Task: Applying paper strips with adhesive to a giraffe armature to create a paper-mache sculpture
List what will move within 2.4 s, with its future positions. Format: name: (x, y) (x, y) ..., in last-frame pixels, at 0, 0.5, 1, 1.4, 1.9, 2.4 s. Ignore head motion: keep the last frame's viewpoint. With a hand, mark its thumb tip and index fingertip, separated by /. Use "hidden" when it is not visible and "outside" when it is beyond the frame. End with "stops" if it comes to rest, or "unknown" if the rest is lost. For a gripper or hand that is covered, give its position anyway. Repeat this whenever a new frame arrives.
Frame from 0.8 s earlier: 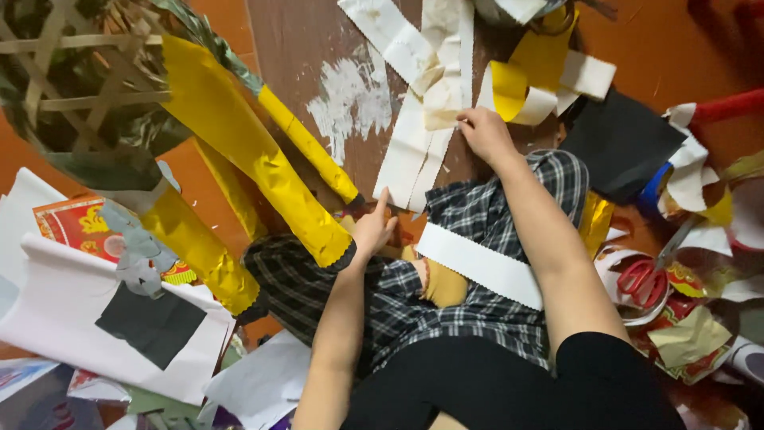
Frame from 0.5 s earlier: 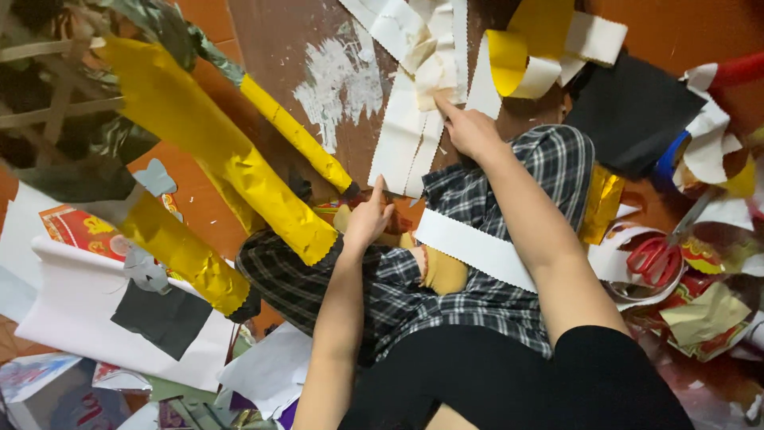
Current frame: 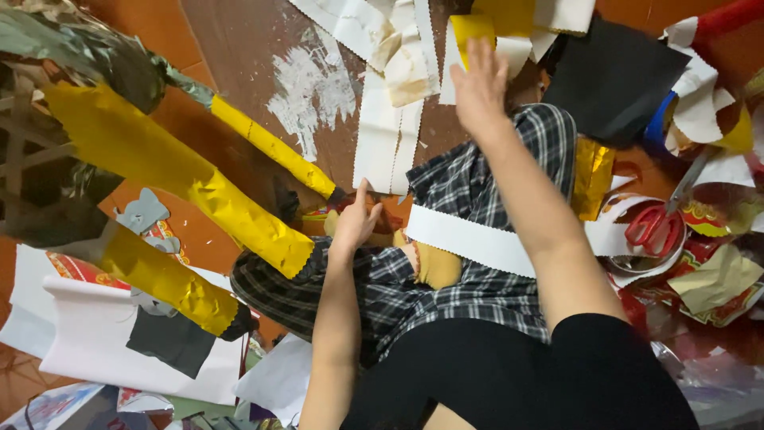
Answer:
white paper strip with zigzag edges: (475, 241) (462, 229) (431, 228) (407, 251) (423, 219) (465, 272)
left hand: (378, 208)/(363, 181) (379, 207)/(370, 189) (388, 201)/(399, 193) (384, 234)/(384, 226) (357, 214)/(358, 208) (280, 147)/(260, 143)
right hand: (457, 68)/(471, 41) (453, 218)/(462, 205) (418, 223)/(419, 219) (397, 259)/(389, 256) (463, 202)/(459, 154) (421, 262)/(411, 251)

